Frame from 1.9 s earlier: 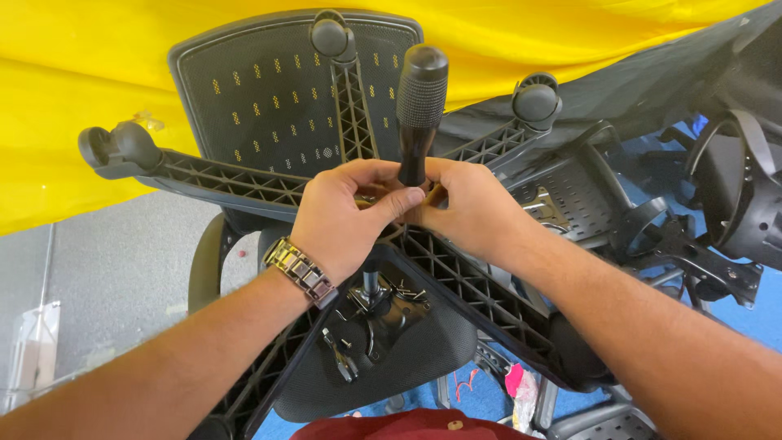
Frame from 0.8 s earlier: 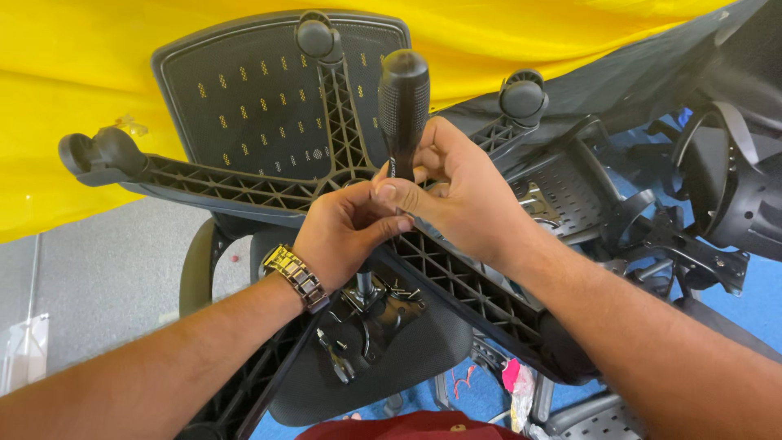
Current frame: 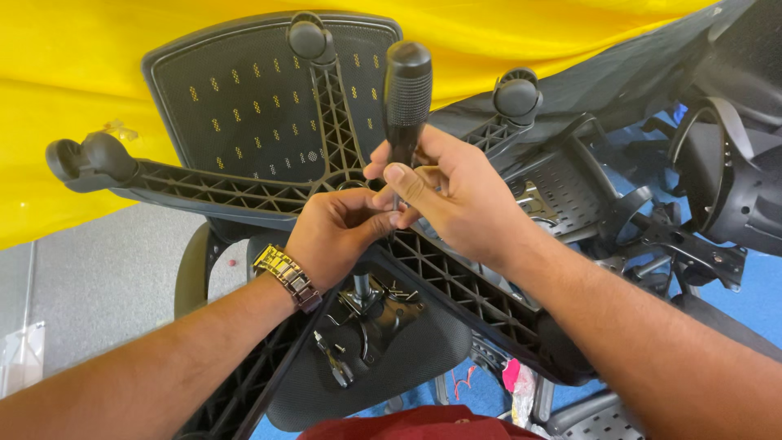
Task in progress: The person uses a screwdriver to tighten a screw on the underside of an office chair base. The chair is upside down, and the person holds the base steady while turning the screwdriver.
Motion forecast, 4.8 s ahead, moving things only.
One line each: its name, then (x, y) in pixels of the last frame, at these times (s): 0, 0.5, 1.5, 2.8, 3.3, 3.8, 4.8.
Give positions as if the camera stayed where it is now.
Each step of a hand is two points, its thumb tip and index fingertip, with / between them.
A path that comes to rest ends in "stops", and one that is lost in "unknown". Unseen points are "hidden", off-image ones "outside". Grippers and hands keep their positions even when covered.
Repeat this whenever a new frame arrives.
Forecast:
black-handled screwdriver: (404, 130) (406, 130) (402, 123) (412, 130) (404, 124) (390, 121) (399, 122)
left hand: (394, 221)/(400, 214) (399, 219)/(407, 216) (401, 220)/(405, 222) (401, 225)/(402, 216) (403, 217)/(397, 172) (401, 192)/(401, 186) (403, 183)/(414, 178)
right hand: (390, 170)/(377, 157) (391, 168)/(380, 157) (396, 166)/(378, 147) (381, 176)/(389, 150) (378, 165)/(389, 146) (395, 157)/(381, 128) (388, 159)/(380, 147)

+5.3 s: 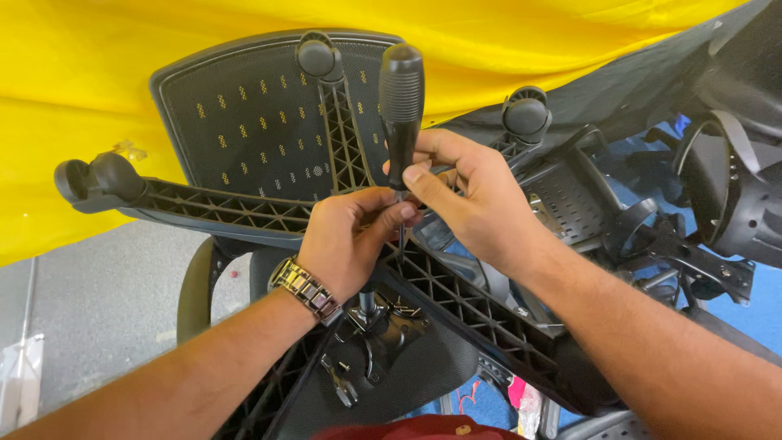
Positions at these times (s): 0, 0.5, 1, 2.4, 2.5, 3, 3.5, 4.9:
left hand: (413, 211)/(416, 211) (416, 226)/(416, 217) (415, 225)/(419, 216) (409, 228)/(407, 212) stops
right hand: (410, 174)/(394, 156) (411, 186)/(396, 166) (407, 184)/(397, 165) (389, 189)/(390, 170) (386, 195)/(394, 165) (387, 191)/(391, 169) (388, 185)/(389, 159) (392, 183)/(393, 166)

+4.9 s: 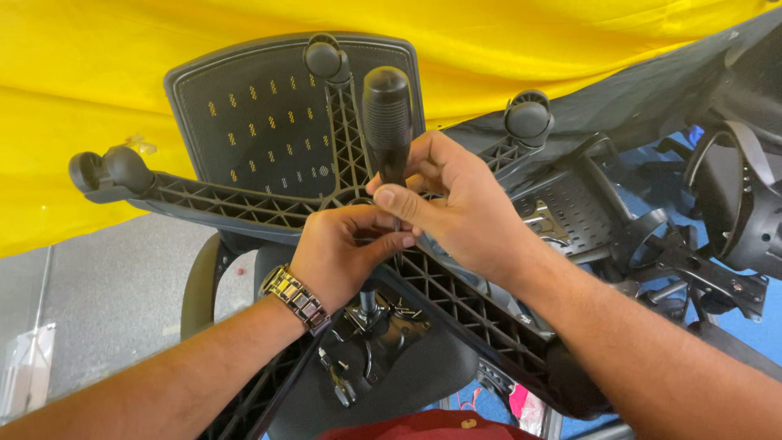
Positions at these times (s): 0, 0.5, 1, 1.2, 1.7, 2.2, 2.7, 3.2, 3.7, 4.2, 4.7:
black-handled screwdriver: (391, 158) (396, 154) (396, 155) (402, 163) (407, 162) (394, 156) (395, 153) (397, 157) (391, 154) (391, 159) (398, 151)
right hand: (386, 191)/(389, 174) (391, 190)/(379, 168) (390, 190)/(376, 174) (377, 204)/(385, 177) (390, 203)/(383, 171) (396, 187)/(374, 166) (396, 192)/(379, 166) (390, 193)/(376, 172) (390, 191)/(373, 167) (385, 194)/(371, 177) (397, 187)/(383, 169)

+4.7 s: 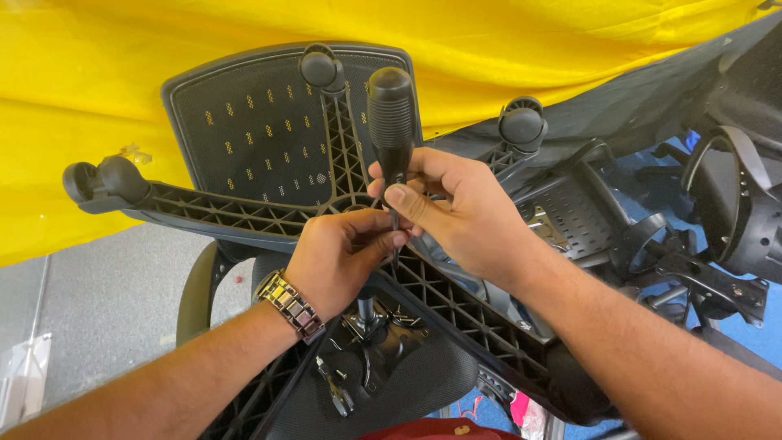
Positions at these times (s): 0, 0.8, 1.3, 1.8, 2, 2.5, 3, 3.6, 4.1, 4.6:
right hand: (393, 194)/(379, 176) (383, 207)/(378, 176) (389, 194)/(380, 169) (391, 202)/(381, 170) (392, 196)/(382, 177) (384, 201)/(380, 179) (393, 193)/(378, 176) (383, 204)/(386, 180) (383, 205)/(383, 184) (379, 211)/(382, 183)

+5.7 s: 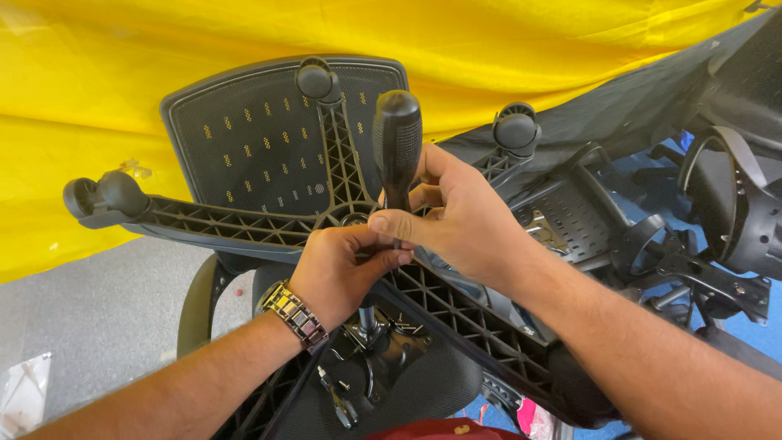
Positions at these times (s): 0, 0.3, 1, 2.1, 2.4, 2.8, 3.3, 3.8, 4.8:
black-handled screwdriver: (397, 176) (395, 173) (392, 176) (397, 182) (391, 181) (388, 174) (391, 188) (418, 179) (399, 178)
right hand: (378, 220)/(384, 192) (380, 210)/(370, 192) (374, 220)/(385, 194) (380, 223)/(380, 201) (384, 216)/(381, 206) (387, 213)/(378, 200) (378, 232)/(376, 209) (385, 217)/(378, 202) (380, 216)/(378, 193)

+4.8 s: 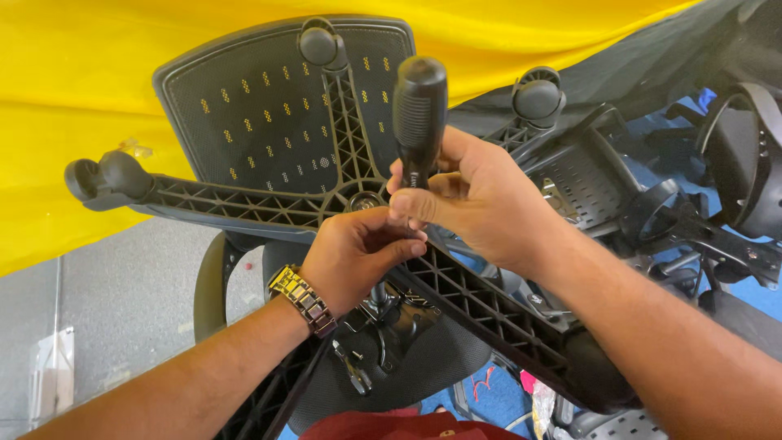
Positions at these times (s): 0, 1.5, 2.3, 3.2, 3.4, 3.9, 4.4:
black-handled screwdriver: (417, 156) (422, 149) (423, 148) (432, 133) (439, 132) (453, 113) (451, 117)
left hand: (418, 246)/(424, 232) (423, 243)/(423, 230) (424, 241)/(429, 230) (422, 248)/(427, 235) (410, 253)/(420, 224) (361, 240)/(370, 223) (371, 236)/(382, 226)
right hand: (399, 198)/(395, 174) (404, 195)/(402, 179) (414, 198)/(394, 167) (420, 181)/(410, 164) (424, 176)/(412, 163) (437, 148)/(423, 140) (435, 132)/(425, 120)

